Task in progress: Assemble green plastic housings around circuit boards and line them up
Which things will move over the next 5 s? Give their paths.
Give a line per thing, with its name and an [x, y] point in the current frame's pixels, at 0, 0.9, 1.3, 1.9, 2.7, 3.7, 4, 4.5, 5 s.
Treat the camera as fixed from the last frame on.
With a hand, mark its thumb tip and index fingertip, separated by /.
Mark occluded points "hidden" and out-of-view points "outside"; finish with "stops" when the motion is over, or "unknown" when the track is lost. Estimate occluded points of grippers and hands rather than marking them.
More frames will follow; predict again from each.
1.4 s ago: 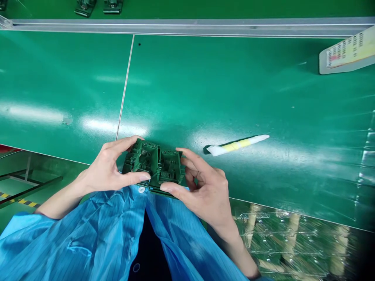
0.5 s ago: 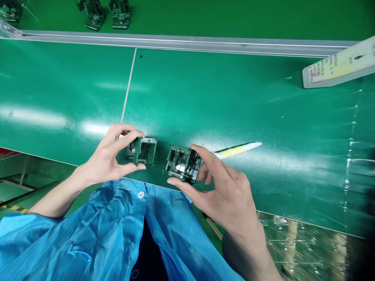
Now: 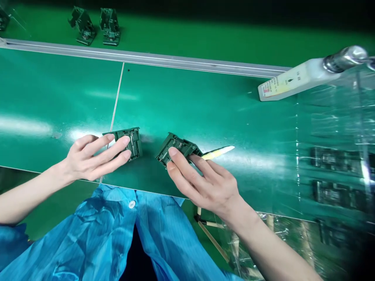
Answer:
green plastic housing with circuit board: [125, 144] [128, 148] [132, 156] [123, 178] [121, 144] [115, 155] [130, 169] [140, 171] [140, 170]
green plastic housing with circuit board: [179, 152] [173, 153] [171, 163] [177, 197] [194, 152] [204, 167] [209, 170] [195, 177] [178, 173]
left hand: [114, 149]/[128, 154] [118, 157]/[137, 164] [117, 160]/[127, 165] [95, 195]/[113, 210] [121, 161]/[112, 134] [99, 138]/[123, 154] [116, 177]/[128, 151] [144, 191]/[133, 155] [144, 191]/[141, 151]
right hand: [170, 162]/[166, 166] [170, 164]/[164, 168] [171, 173]/[168, 175] [165, 228]/[166, 221] [181, 162]/[194, 150] [235, 162]/[202, 151] [236, 172]/[198, 152] [210, 188]/[196, 160] [171, 178]/[184, 157]

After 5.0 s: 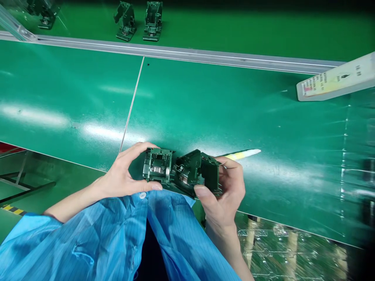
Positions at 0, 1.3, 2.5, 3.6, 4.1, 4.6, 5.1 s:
green plastic housing with circuit board: [158, 166] [148, 147] [149, 145] [155, 160] [156, 163] [157, 162] [155, 168]
green plastic housing with circuit board: [198, 173] [170, 157] [170, 157] [178, 172] [181, 175] stops
left hand: [160, 188]/[158, 147] [142, 158]/[139, 129] [138, 134]/[139, 123] [152, 174]/[157, 142] [151, 178]/[157, 144] [154, 177]/[158, 141] [159, 183]/[162, 144]
right hand: [190, 178]/[205, 157] [161, 179]/[182, 149] [189, 162]/[206, 142] [164, 182]/[181, 154] [164, 186]/[185, 157] [165, 184]/[188, 155] [168, 188]/[189, 154]

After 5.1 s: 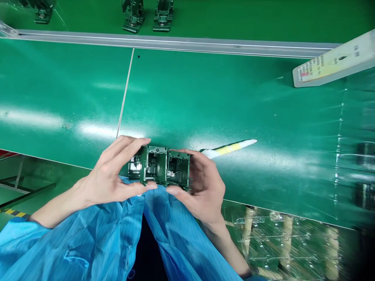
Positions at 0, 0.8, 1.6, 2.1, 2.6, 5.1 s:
green plastic housing with circuit board: [148, 165] [146, 156] [146, 148] [139, 149] [200, 135] hidden
green plastic housing with circuit board: [178, 170] [169, 162] [166, 154] [177, 161] [191, 169] outside
left hand: [154, 179]/[154, 139] [149, 170]/[150, 137] [148, 161]/[147, 131] [120, 135]/[121, 113] [120, 128]/[117, 114] unknown
right hand: [163, 183]/[183, 148] [157, 173]/[173, 146] [153, 167]/[169, 136] [138, 163]/[141, 135] [223, 134]/[187, 125] unknown

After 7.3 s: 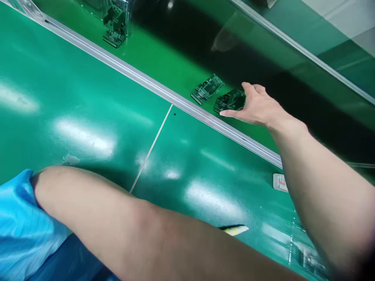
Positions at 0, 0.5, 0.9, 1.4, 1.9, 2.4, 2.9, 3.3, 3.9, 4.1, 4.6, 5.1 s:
green plastic housing with circuit board: [207, 89] [198, 76] [198, 68] [226, 82] [155, 223] [158, 228] [159, 220] [160, 219] [180, 186] [180, 187] [175, 191] [176, 191]
green plastic housing with circuit board: [230, 101] [210, 88] [209, 78] [230, 90] [168, 217] [172, 226] [172, 223] [172, 221] [195, 160] [194, 160] [195, 162] [195, 163]
right hand: [212, 113]/[240, 84] [194, 90]/[212, 75] [192, 81]/[213, 72] [209, 86]/[229, 79] [150, 224]/[165, 197] [158, 226]/[190, 218] [158, 226]/[186, 214] [159, 224]/[187, 211] [183, 161]/[206, 148] [181, 163]/[204, 149] [183, 166]/[204, 151] [183, 166]/[205, 151]

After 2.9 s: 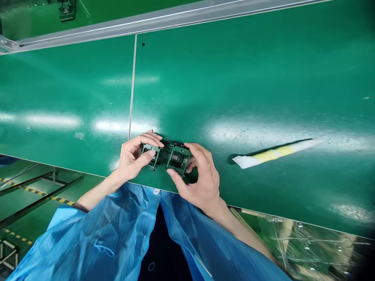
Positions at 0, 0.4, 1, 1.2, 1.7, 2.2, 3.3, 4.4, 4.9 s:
green plastic housing with circuit board: [152, 154] [151, 152] [159, 114] [158, 116] [156, 124] [160, 124] [159, 126] [159, 128] [157, 136]
green plastic housing with circuit board: [178, 158] [178, 156] [187, 84] [186, 85] [187, 86] [187, 87] [186, 85] [207, 100] [180, 143]
left hand: [158, 151]/[159, 147] [157, 148]/[158, 144] [166, 108]/[167, 103] [166, 109]/[168, 105] [168, 117]/[167, 116] [168, 120]/[178, 110] [167, 124]/[174, 121] [140, 149]/[136, 107] [156, 149]/[155, 118]
right hand: [169, 167]/[185, 142] [169, 164]/[186, 139] [174, 93]/[199, 61] [174, 98]/[196, 64] [176, 98]/[196, 66] [175, 99]/[195, 65] [173, 99]/[194, 64] [184, 115]/[218, 75] [174, 151]/[186, 128]

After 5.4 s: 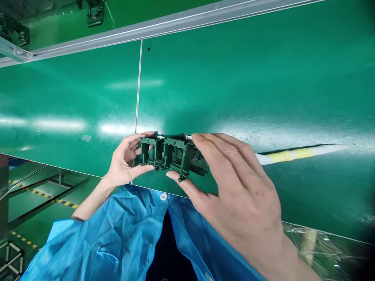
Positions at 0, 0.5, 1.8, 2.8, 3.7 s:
green plastic housing with circuit board: [152, 151] [153, 153] [142, 158] [145, 163] [149, 155]
green plastic housing with circuit board: [183, 156] [176, 159] [183, 157] [182, 161] [180, 159]
left hand: [154, 168]/[148, 135] [156, 170]/[149, 137] [146, 170]/[142, 131] [152, 177]/[157, 141] [152, 171]/[144, 138]
right hand: [175, 167]/[176, 136] [177, 165]/[169, 142] [172, 172]/[191, 139] [169, 177]/[184, 142] [167, 174]/[181, 137]

